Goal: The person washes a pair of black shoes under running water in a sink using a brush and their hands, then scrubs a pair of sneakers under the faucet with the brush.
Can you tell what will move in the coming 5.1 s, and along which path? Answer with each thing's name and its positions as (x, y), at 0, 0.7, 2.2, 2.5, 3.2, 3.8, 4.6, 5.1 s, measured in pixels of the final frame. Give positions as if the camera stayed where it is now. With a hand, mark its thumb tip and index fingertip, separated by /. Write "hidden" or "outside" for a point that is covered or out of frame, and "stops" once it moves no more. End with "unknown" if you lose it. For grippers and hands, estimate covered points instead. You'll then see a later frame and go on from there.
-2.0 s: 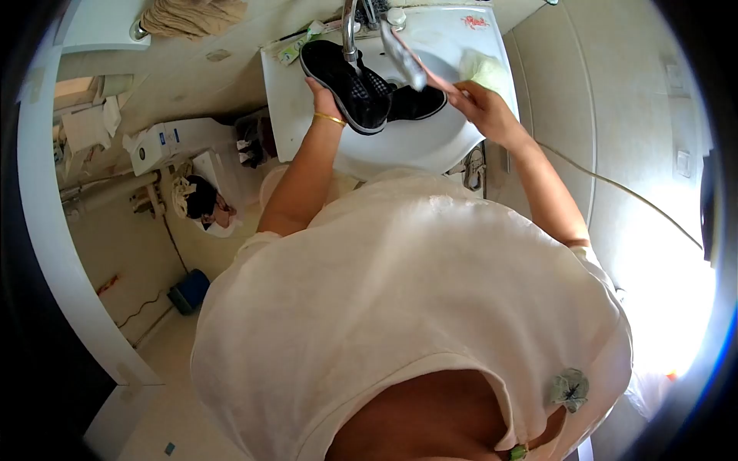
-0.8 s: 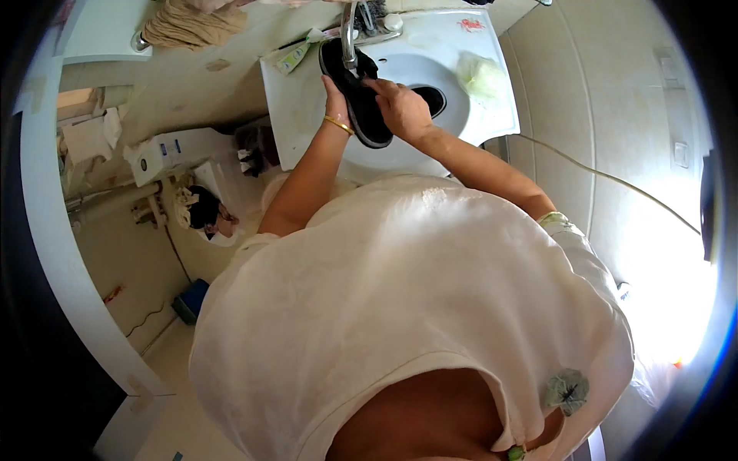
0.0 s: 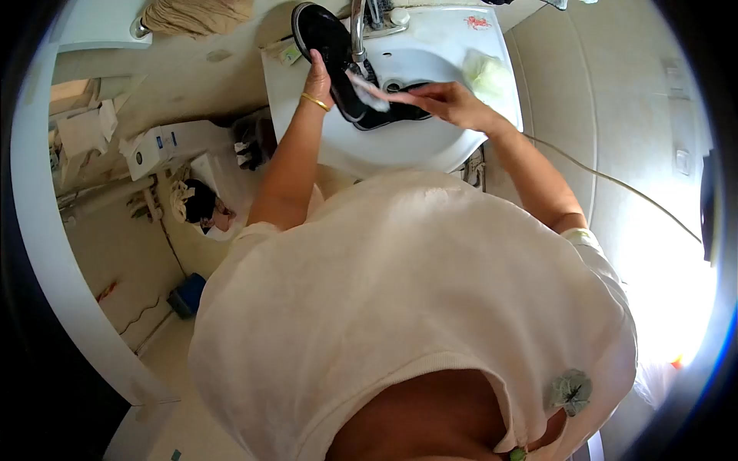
black canvas shoe: (334, 62) (346, 56) (359, 71) (351, 69) (336, 47) (339, 48) (354, 76) (338, 64)
pink scrub brush: (378, 93) (391, 81) (386, 56) (380, 60) (388, 95) (387, 81) (376, 85) (380, 75)
left hand: (308, 50)/(342, 44) (330, 48)/(342, 46) (317, 56)/(361, 44) (309, 55)/(357, 42) (307, 41)/(337, 31) (320, 45)/(340, 39) (313, 61)/(362, 50) (302, 52)/(342, 42)
right hand: (421, 103)/(413, 98) (418, 90)/(420, 82) (402, 69)/(386, 53) (404, 80)/(388, 60) (429, 94)/(425, 90) (418, 81)/(424, 78) (411, 107)/(397, 90) (417, 90)/(411, 79)

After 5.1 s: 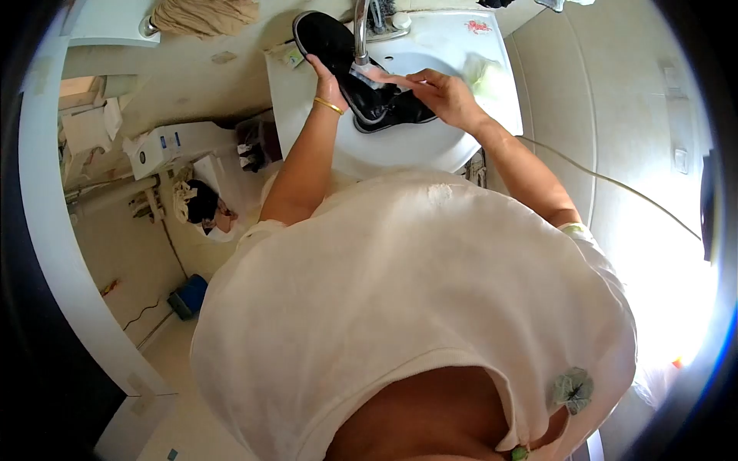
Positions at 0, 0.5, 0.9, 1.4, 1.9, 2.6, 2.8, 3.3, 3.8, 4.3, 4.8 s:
black canvas shoe: (341, 67) (345, 52) (294, 91) (294, 114) stops
black canvas shoe: (404, 109) (404, 109) (404, 109) (404, 109) (408, 108) (379, 119) (380, 120) (383, 124) (380, 120) (374, 122) (364, 122)
pink scrub brush: (383, 77) (390, 85) (421, 99) (425, 103) (446, 117) (397, 108) (403, 86) (414, 112) (398, 108) (403, 82) (400, 89)
left hand: (307, 54)/(346, 45) (332, 41)/(334, 43) (254, 79)/(287, 73) (273, 97)/(256, 102) (382, 115)/(382, 106) (369, 106)/(365, 102) (370, 114)/(369, 109) (372, 101)/(362, 103) (370, 108)/(377, 108) (359, 118)/(378, 115) (347, 115)/(379, 105)
right hand: (418, 92)/(412, 82) (429, 90)/(416, 86) (456, 115)/(451, 107) (457, 120)/(455, 109) (478, 144)/(477, 134) (438, 135)/(431, 121) (428, 111)/(419, 100) (441, 130)/(440, 120) (440, 135)/(428, 115) (427, 111)/(415, 92) (440, 120)/(427, 100)

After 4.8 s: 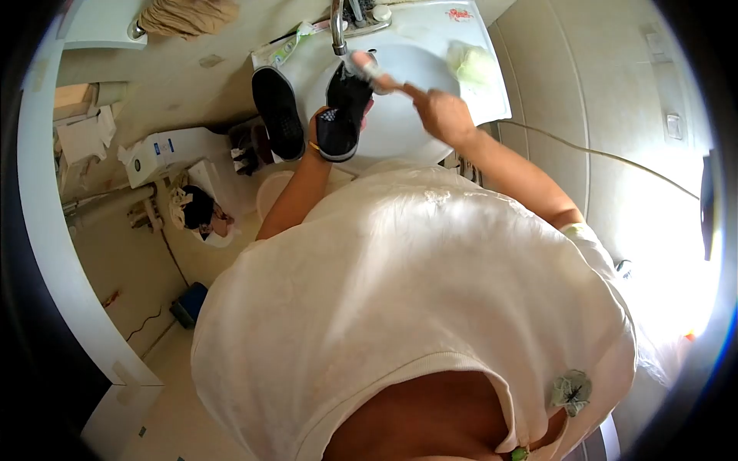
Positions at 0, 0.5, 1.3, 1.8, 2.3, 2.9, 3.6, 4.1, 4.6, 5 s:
black canvas shoe: (345, 109) (340, 111) (351, 115) (366, 101) (359, 100) (366, 97) (361, 86) (338, 82) (341, 79) (349, 81)
pink scrub brush: (379, 76) (380, 78) (372, 71) (389, 57) (374, 70) (369, 62) (364, 81) (396, 77) (380, 86) (408, 79)
left hand: (330, 106)/(361, 95) (328, 104)/(352, 88) (343, 122)/(355, 101) (359, 82)/(368, 77) (350, 64)/(343, 57) (346, 69)/(343, 58) (336, 91)/(346, 80) (310, 89)/(318, 74) (307, 83)/(320, 75) (321, 76)/(330, 71)
right hand: (422, 104)/(407, 85) (420, 112)/(407, 89) (413, 99)/(400, 80) (423, 90)/(412, 72) (413, 113)/(402, 89) (403, 94)/(390, 75) (401, 108)/(385, 93) (421, 106)/(414, 91) (415, 121)/(409, 101) (440, 110)/(430, 97)

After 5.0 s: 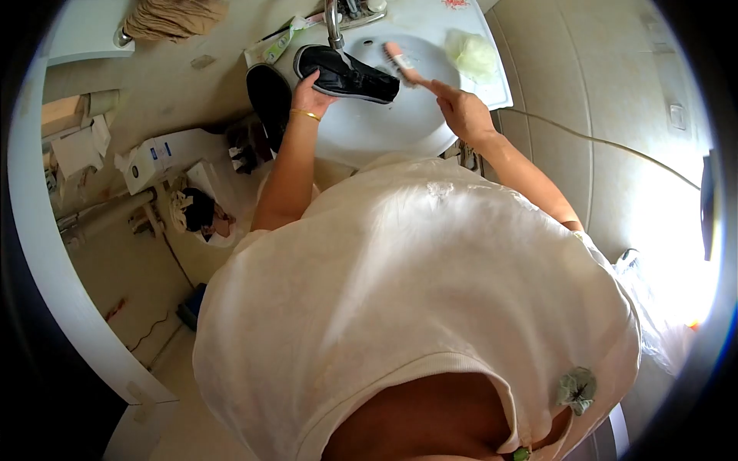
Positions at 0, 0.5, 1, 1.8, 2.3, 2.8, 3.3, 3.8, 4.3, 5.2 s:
black canvas shoe: (347, 75) (352, 68) (348, 68) (343, 66) (350, 73) (347, 81) (355, 89) (337, 79) (350, 69) (325, 48)
pink scrub brush: (408, 70) (384, 94) (400, 89) (376, 93) (365, 70) (356, 81) (377, 72) (350, 77) (370, 56) (381, 91)
left hand: (318, 71)/(327, 65) (336, 47)/(330, 48) (349, 74)/(308, 62) (356, 92)/(347, 98) (345, 76)/(336, 79) (301, 69)/(338, 54) (315, 73)/(353, 63) (297, 63)/(332, 53) (312, 52)/(350, 46) (303, 43)/(324, 38)
right hand: (442, 101)/(432, 88) (425, 110)/(417, 99) (436, 109)/(430, 99) (419, 106)/(405, 92) (393, 79)/(383, 78) (391, 95)/(382, 80) (396, 70)/(398, 70) (387, 94)/(375, 79) (385, 68)/(371, 52) (426, 94)/(417, 86)

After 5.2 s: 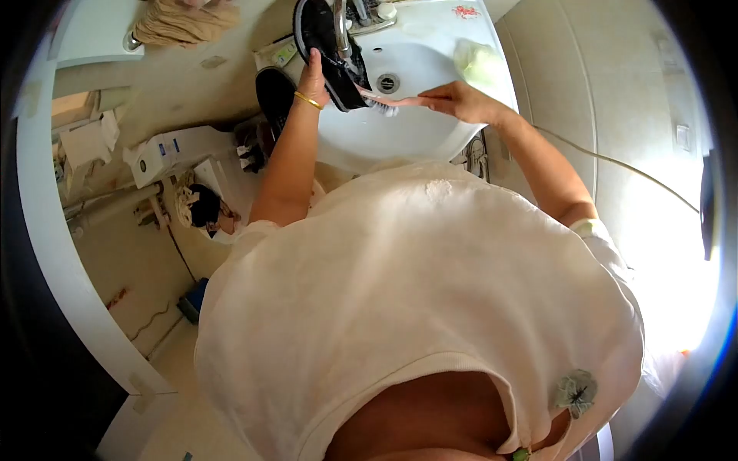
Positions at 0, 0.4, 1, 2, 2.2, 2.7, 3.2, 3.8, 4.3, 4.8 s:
black canvas shoe: (333, 55) (339, 51) (342, 49) (349, 63) (337, 63) (342, 55) (335, 46) (343, 48) (341, 53) (342, 68)
pink scrub brush: (386, 101) (386, 89) (389, 77) (373, 56) (373, 67) (369, 62) (378, 80) (394, 85) (391, 99) (387, 93)
left hand: (311, 50)/(333, 44) (323, 51)/(334, 45) (326, 49)/(339, 42) (311, 53)/(349, 41) (298, 55)/(340, 40) (301, 46)/(339, 33) (306, 43)/(331, 36) (313, 46)/(339, 40) (310, 46)/(338, 41) (303, 55)/(341, 50)
right hand: (431, 106)/(423, 97) (416, 88)/(416, 88) (423, 77)/(423, 71) (387, 72)/(375, 55) (410, 87)/(397, 69) (391, 83)/(386, 64) (403, 82)/(414, 77) (417, 88)/(426, 86) (428, 93)/(434, 97) (430, 100)/(424, 93)

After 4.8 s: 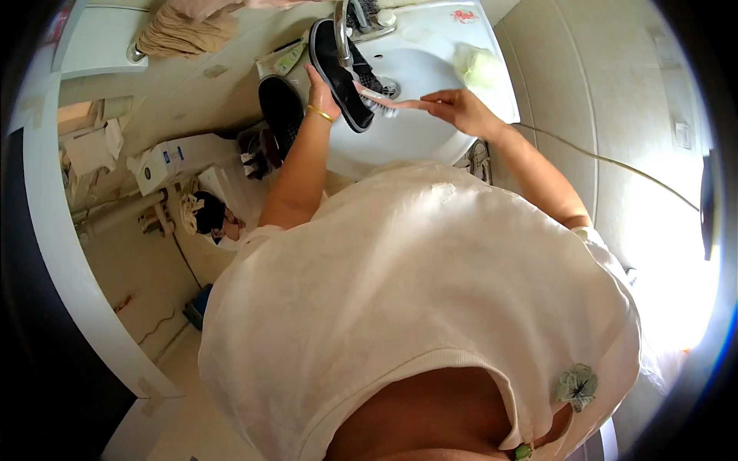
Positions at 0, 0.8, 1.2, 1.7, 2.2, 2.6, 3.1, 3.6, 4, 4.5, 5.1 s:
black canvas shoe: (344, 76) (348, 84) (371, 100) (361, 117) (335, 113) (348, 111) (358, 115) (360, 109) (350, 96) (336, 79) (321, 59)
pink scrub brush: (387, 101) (383, 101) (374, 98) (379, 62) (381, 101) (388, 104) (384, 63) (364, 95) (361, 101) (381, 91) (388, 98)
left hand: (305, 64)/(342, 58) (308, 66)/(348, 59) (325, 74)/(359, 77) (322, 89)/(361, 89) (311, 106)/(349, 95) (323, 102)/(359, 94) (330, 90)/(373, 93) (326, 82)/(354, 78) (314, 78)/(346, 70) unknown
right hand: (430, 108)/(424, 100) (423, 122)/(416, 108) (426, 127)/(414, 109) (410, 88)/(404, 77) (426, 137)/(423, 119) (437, 144)/(431, 124) (418, 94)/(413, 77) (406, 127)/(398, 110) (411, 135)/(401, 114) (422, 118)/(418, 101) (443, 132)/(435, 112)

